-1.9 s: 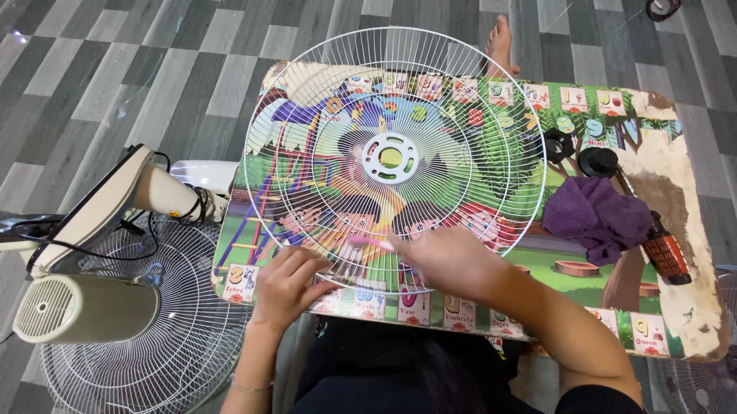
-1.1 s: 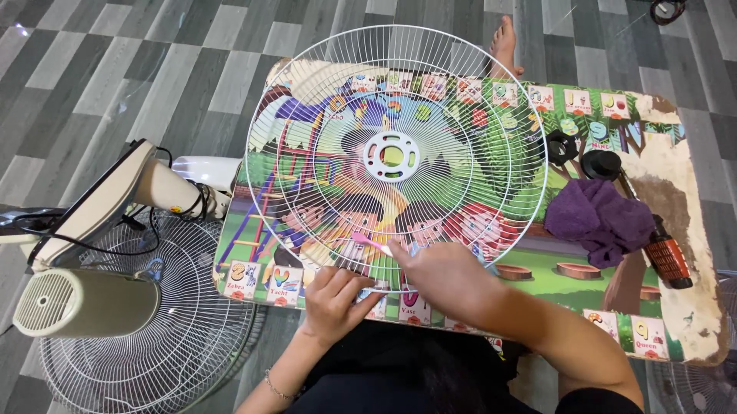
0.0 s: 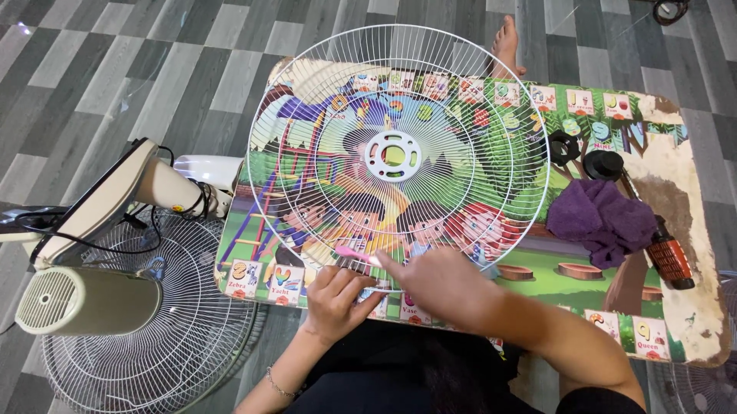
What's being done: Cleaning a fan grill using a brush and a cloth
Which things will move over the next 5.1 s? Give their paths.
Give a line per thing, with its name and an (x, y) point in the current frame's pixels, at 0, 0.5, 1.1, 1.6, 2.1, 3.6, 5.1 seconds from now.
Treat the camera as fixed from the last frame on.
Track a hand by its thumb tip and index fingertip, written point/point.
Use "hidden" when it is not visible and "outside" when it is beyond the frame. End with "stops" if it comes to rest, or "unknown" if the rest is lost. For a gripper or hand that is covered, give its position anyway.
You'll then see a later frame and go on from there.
white wire fan grill: (393, 155) (392, 158) (392, 157) (392, 159) (392, 157) (381, 152) (374, 148)
pink toothbrush: (371, 260) (378, 228) (362, 252) (365, 242) (372, 225) (371, 249) (360, 243)
left hand: (380, 286)/(373, 282) (383, 288)/(371, 286) (381, 288)/(372, 284) (383, 289)/(371, 286) (383, 289)/(371, 286) (436, 314)/(417, 270) (259, 220)/(273, 201)
right hand: (420, 278)/(380, 246) (404, 247)/(394, 224) (407, 271)/(372, 237) (385, 253)/(375, 240) (389, 241)/(379, 222) (407, 274)/(383, 240) (396, 255)/(370, 235)

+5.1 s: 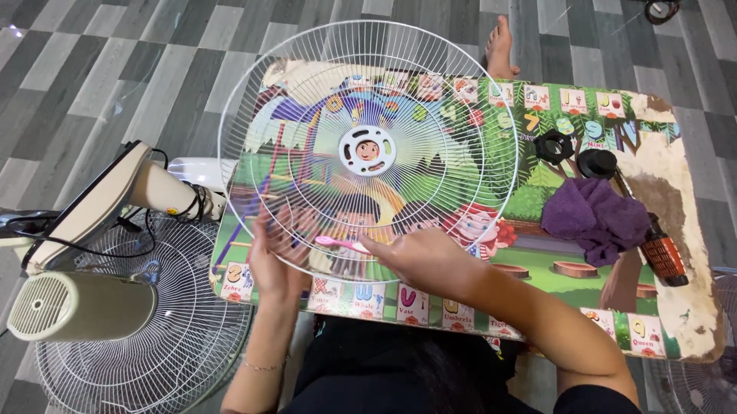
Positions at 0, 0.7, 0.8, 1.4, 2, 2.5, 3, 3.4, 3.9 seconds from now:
white wire fan grill: (367, 149) (341, 100) (354, 98) (384, 103) (518, 107) (529, 112) (507, 131) (525, 108) (462, 65)
pink toothbrush: (355, 245) (393, 203) (401, 201) (461, 214) (432, 206) (436, 190) (407, 214) (421, 196) (409, 207)
left hand: (253, 223)/(267, 204) (159, 224)/(135, 192) (162, 217)/(130, 187) (177, 214)/(142, 202) (262, 126)/(241, 94) (309, 82)/(313, 70) (281, 115)/(292, 115) (301, 99)/(323, 82) (258, 93)/(302, 87)
right hand: (390, 257)/(365, 236) (427, 237)/(410, 197) (425, 238)/(418, 190) (481, 248)/(480, 211) (462, 234)/(451, 208) (456, 220)/(443, 186) (436, 233)/(414, 209) (443, 217)/(434, 191) (431, 228)/(423, 215)

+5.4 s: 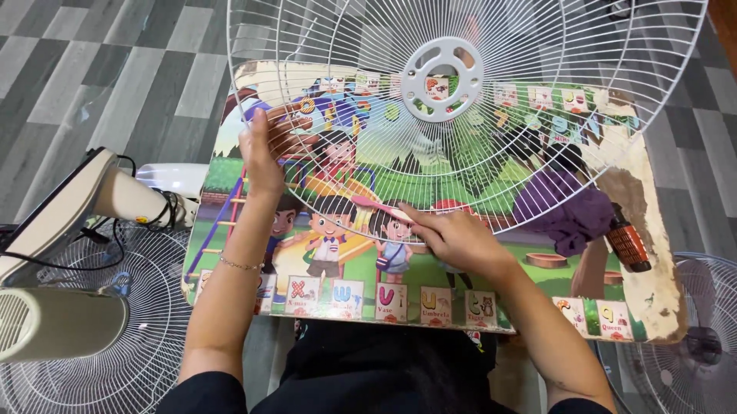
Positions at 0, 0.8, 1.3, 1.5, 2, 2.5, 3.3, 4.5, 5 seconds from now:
white wire fan grill: (441, 79) (444, 82) (449, 84) (446, 85) (449, 86) (458, 91) (446, 95) (423, 140) (402, 148)
pink toothbrush: (391, 212) (391, 213) (372, 223) (381, 208) (369, 216) (379, 206) (364, 224) (366, 233) (368, 245)
left hand: (253, 111)/(284, 109) (282, 121)/(291, 113) (293, 131)/(304, 122) (294, 132)/(303, 122) (296, 137)/(304, 128) (312, 142)/(321, 134) (309, 155)/(317, 143) (323, 194)/(325, 194) (282, 161)/(285, 146)
right hand: (417, 233)/(399, 210) (418, 230)/(407, 217) (396, 239)/(383, 223) (405, 225)/(390, 204) (395, 233)/(380, 214) (401, 227)/(388, 200) (392, 239)/(375, 215) (392, 245)/(376, 225) (395, 252)/(381, 237)

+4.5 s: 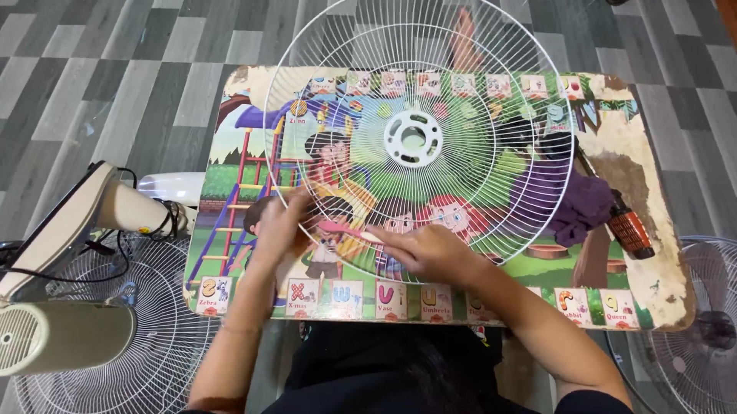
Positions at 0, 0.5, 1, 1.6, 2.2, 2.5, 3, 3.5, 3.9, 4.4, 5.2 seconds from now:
white wire fan grill: (412, 138) (393, 147) (390, 150) (383, 166) stops
pink toothbrush: (360, 233) (363, 245) (373, 254) (376, 259) (364, 272) (364, 274) (363, 265) (367, 246) (355, 267) (348, 260) (340, 261)
left hand: (316, 198)/(319, 198) (274, 168)/(277, 152) (281, 179)/(289, 177) (293, 233)/(279, 222) (274, 237)/(241, 205) (283, 255)/(246, 209) (284, 244)/(269, 214) (286, 242)/(283, 215) (287, 243)/(286, 218) stops
right hand: (387, 244)/(370, 226) (390, 251)/(376, 237) (400, 262)/(383, 251) (400, 268)/(393, 263) (398, 277)/(385, 272) (395, 275)/(382, 269) (392, 275)/(376, 263) (393, 260)/(379, 243) (390, 281)/(370, 261) (389, 276)/(363, 253) (370, 275)/(353, 254)

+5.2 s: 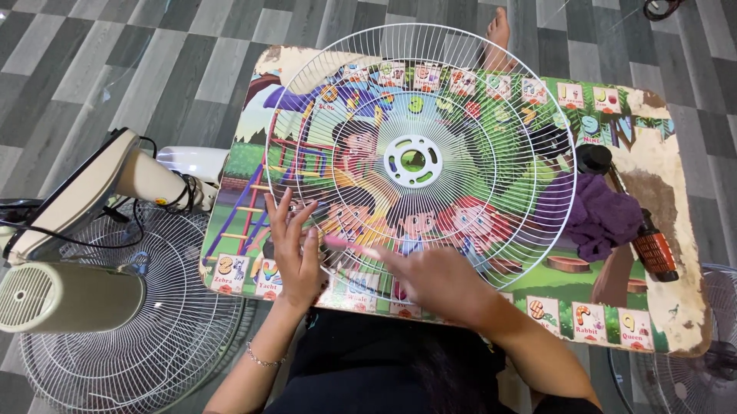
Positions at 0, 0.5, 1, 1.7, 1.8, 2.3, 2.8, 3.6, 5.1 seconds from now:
white wire fan grill: (412, 161) (413, 161) (412, 161) (408, 158) (407, 157) (403, 162) (401, 163) (385, 158) (388, 175)
pink toothbrush: (364, 250) (357, 259) (358, 248) (366, 253) (364, 258) (359, 274) (365, 259) (374, 265) (387, 298)
left hand: (315, 228)/(318, 204) (314, 228)/(320, 205) (314, 228)/(324, 208) (293, 212)/(298, 224) (295, 215)/(299, 226) (290, 217)/(282, 239) (291, 221)/(290, 245) (310, 248)/(306, 264) (339, 291)/(328, 308)
right hand: (394, 267)/(377, 245) (384, 275)/(367, 253) (382, 261)/(371, 246) (391, 265)/(377, 247) (392, 278)/(378, 257) (391, 289)/(375, 273) (391, 271)/(378, 262) (405, 275)/(396, 269) (418, 304)/(397, 299)

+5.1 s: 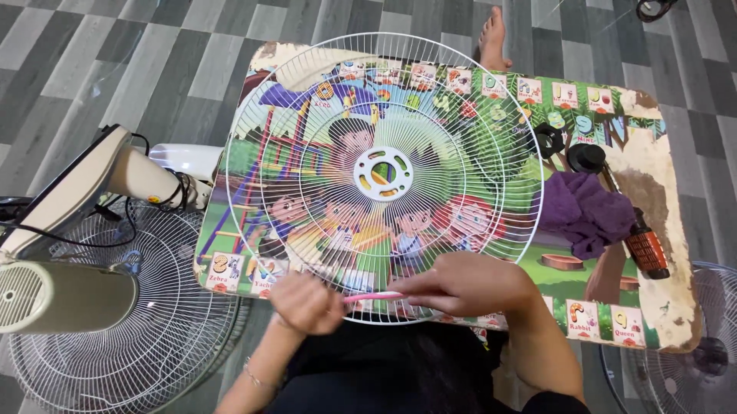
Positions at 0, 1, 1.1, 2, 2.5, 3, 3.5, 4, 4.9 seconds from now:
white wire fan grill: (382, 174) (384, 164) (386, 161) (393, 172) (394, 173) (395, 169) (398, 165) (399, 168) (367, 159)
pink toothbrush: (380, 296) (378, 278) (371, 264) (374, 275) (370, 281) (374, 283) (374, 276) (375, 281) (400, 227)
left hand: (333, 289)/(322, 306) (345, 276)/(334, 282) (350, 271)/(338, 279) (345, 289)/(330, 303) (302, 254)/(293, 271) (314, 258)/(310, 262) (326, 257)/(320, 261) (324, 239)/(315, 257) (221, 203)/(173, 185)
right hand: (412, 301)/(390, 297) (398, 282)/(382, 280) (395, 276)/(380, 268) (400, 280)/(391, 282) (400, 283)/(389, 284) (407, 287)/(395, 289) (403, 284)/(390, 285) (411, 285)/(395, 285) (436, 253)/(416, 224)

